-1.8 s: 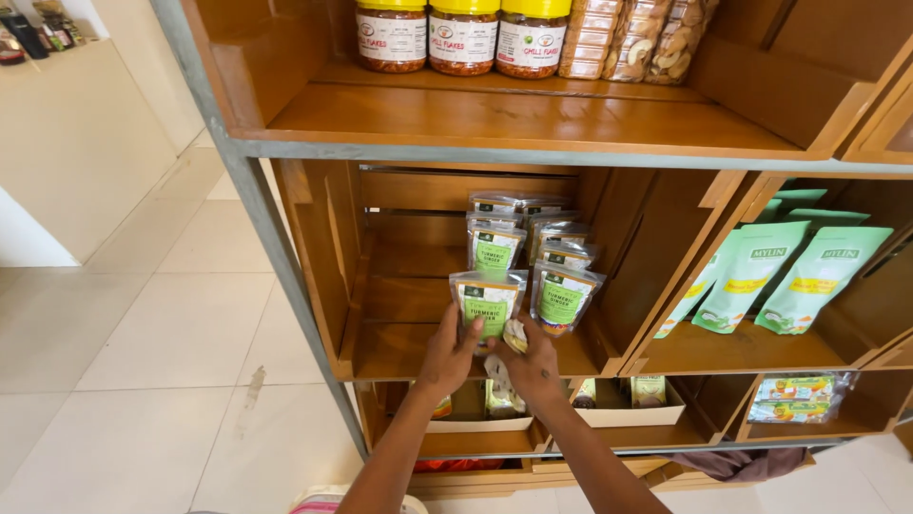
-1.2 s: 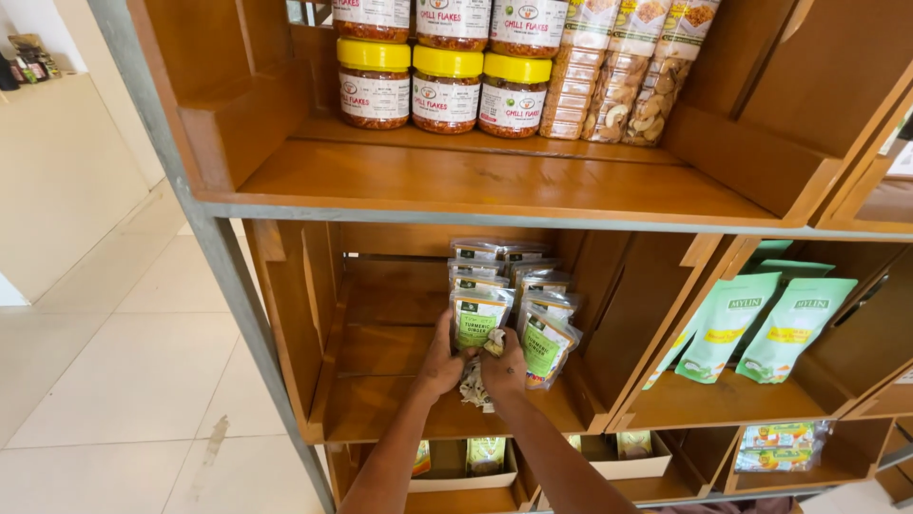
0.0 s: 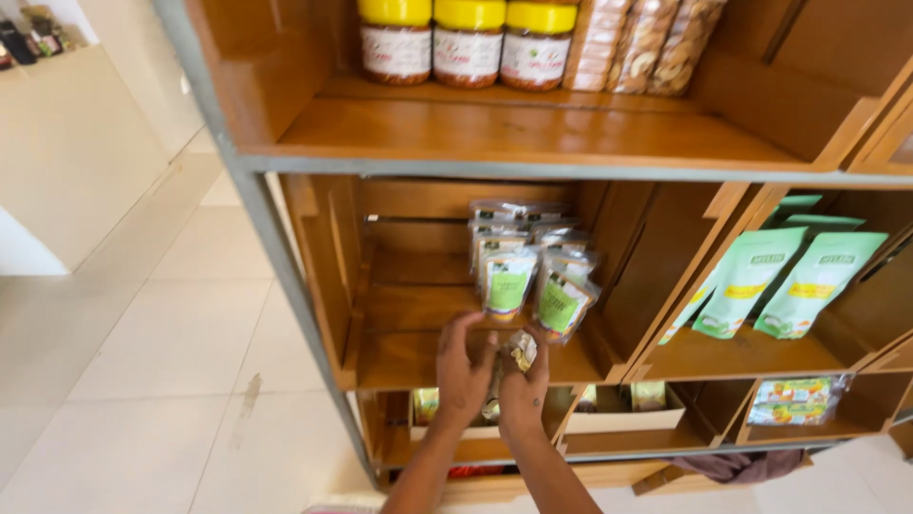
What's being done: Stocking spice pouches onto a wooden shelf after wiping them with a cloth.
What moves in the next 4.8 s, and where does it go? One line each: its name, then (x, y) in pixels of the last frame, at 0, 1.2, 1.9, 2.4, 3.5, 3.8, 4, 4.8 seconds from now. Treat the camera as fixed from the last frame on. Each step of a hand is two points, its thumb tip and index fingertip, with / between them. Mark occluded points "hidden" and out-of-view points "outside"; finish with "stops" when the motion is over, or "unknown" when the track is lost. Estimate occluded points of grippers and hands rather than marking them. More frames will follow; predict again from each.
crumpled off-white cloth: (519, 353) (552, 336) (481, 484) outside outside outside outside outside
left hand: (491, 339)/(475, 315) outside outside outside outside outside outside outside
right hand: (505, 356)/(519, 328) (545, 343)/(550, 322) (467, 493)/(490, 463) outside outside outside outside outside

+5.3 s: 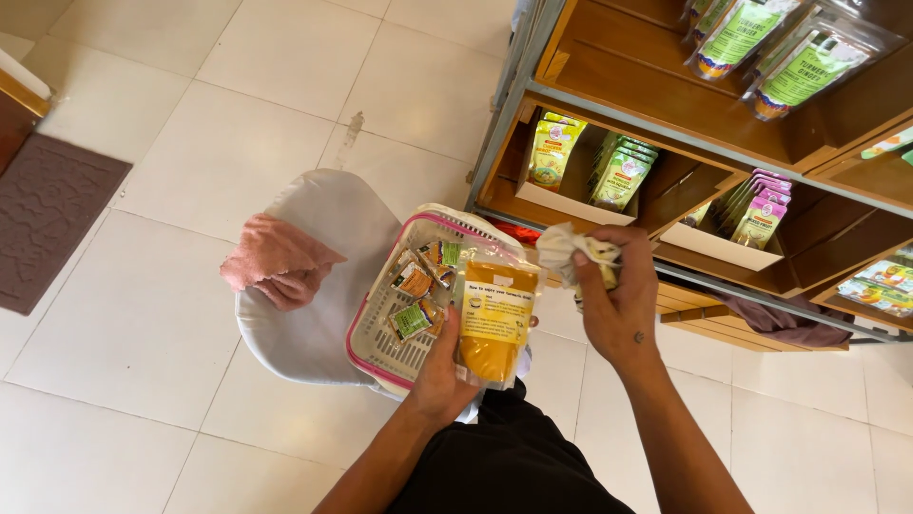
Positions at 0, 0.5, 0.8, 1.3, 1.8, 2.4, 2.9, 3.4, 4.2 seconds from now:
crumpled off-white cloth: (573, 257) (536, 307) (496, 359) (474, 372) (565, 285) (699, 298) (579, 343) (660, 318) (595, 347)
green-label turmeric ginger pouch: (495, 317) (500, 314) (501, 298) (527, 318) (529, 383) (525, 388) (522, 385) (525, 389) (536, 342)
left hand: (452, 307)/(505, 294) (458, 304)/(510, 297) (441, 293)/(509, 282) (450, 319)/(517, 312) (479, 345)/(541, 340) (487, 361)/(537, 357) (492, 360)/(536, 353) (507, 372)/(534, 338) (480, 316)/(519, 295)
right hand: (583, 253)/(597, 238) (529, 329)/(535, 312) (500, 383)/(500, 365) (482, 389)/(469, 371) (557, 307)/(554, 286) (711, 289)/(713, 291) (571, 355)/(577, 332) (683, 288)/(677, 287) (606, 331)/(599, 313)

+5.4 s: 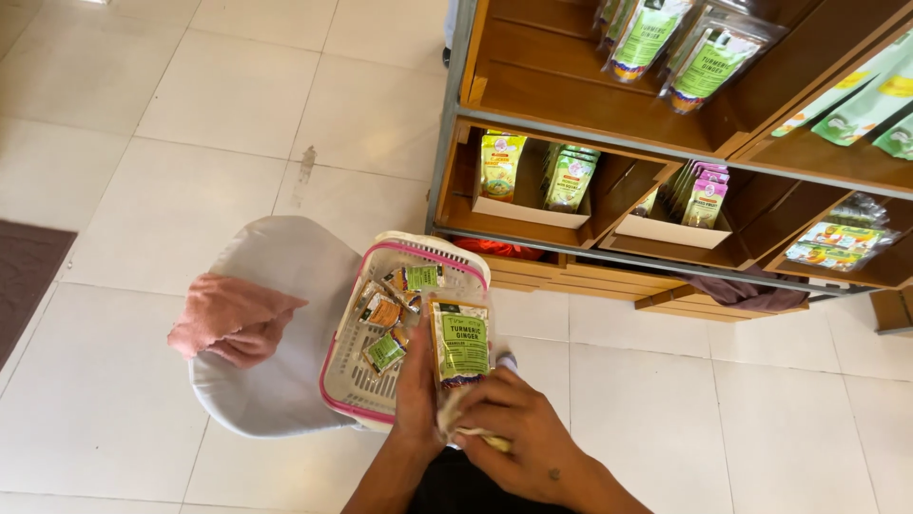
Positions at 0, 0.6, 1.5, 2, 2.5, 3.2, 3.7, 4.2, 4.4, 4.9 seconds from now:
crumpled off-white cloth: (468, 417) (573, 369) (678, 85) (610, 195) (475, 357) (530, 400) (470, 255) (421, 325) (430, 294) (453, 344)
green-label turmeric ginger pouch: (462, 347) (529, 334) (664, 44) (651, 52) stops
green-label turmeric ginger pouch: (384, 351) (384, 351) (384, 351) (384, 351) (384, 351) (418, 360) (474, 340) (449, 315) (455, 355) (444, 364)
left hand: (406, 331)/(441, 298) (520, 332)/(512, 296) (672, 48)/(652, 32) (572, 147)/(559, 122) (420, 342)/(403, 335) (421, 358)/(397, 336) (442, 323)/(478, 314) (386, 317)/(446, 298) (405, 334)/(446, 307) (387, 344)/(446, 322)
right hand: (463, 436)/(464, 427) (554, 361)/(553, 331) (682, 55)/(694, 55) (609, 180)/(609, 178) (471, 343)/(463, 352) (519, 384)/(518, 388) (482, 287)/(472, 263) (446, 392)/(420, 347) (447, 344)/(429, 299) (467, 422)/(448, 361)

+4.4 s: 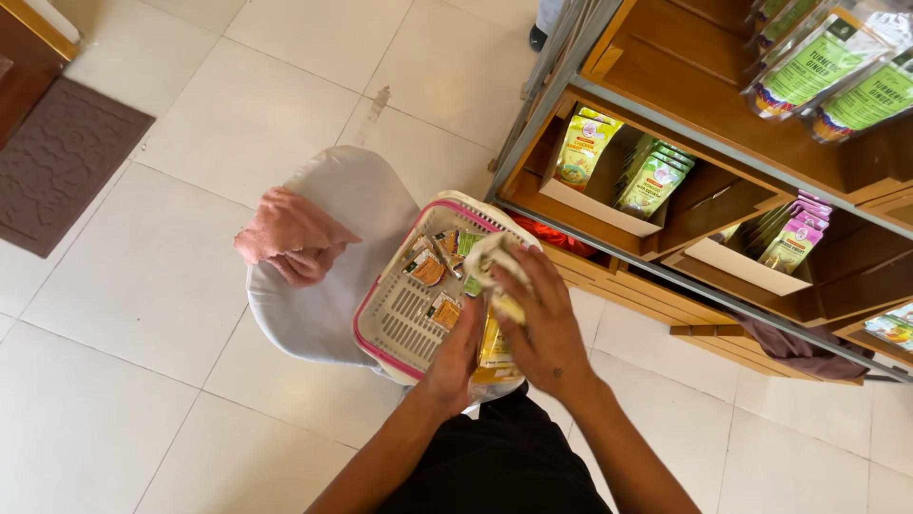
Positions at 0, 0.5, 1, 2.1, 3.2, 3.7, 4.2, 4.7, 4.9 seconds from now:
crumpled off-white cloth: (496, 271) (508, 328) (625, 314) (655, 327) outside (869, 206) (800, 217) outside (898, 137)
green-label turmeric ginger pouch: (498, 337) (488, 341) (537, 337) (626, 291) (883, 142) (912, 127) outside (901, 130) (910, 125)
left hand: (457, 302)/(502, 287) (438, 307)/(501, 302) (480, 325)/(532, 316) (586, 279)/(622, 270) (870, 154)/(866, 115) (865, 141)/(876, 104) (847, 160)/(854, 122) (637, 260)/(640, 245) (599, 268)/(602, 254)
right hand: (498, 325)/(495, 276) (499, 408)/(499, 344) (597, 326)/(615, 302) (669, 323)/(667, 311) (898, 168)/outside (837, 202)/(870, 190) (773, 220)/(793, 205) (911, 145)/outside (891, 153)/outside

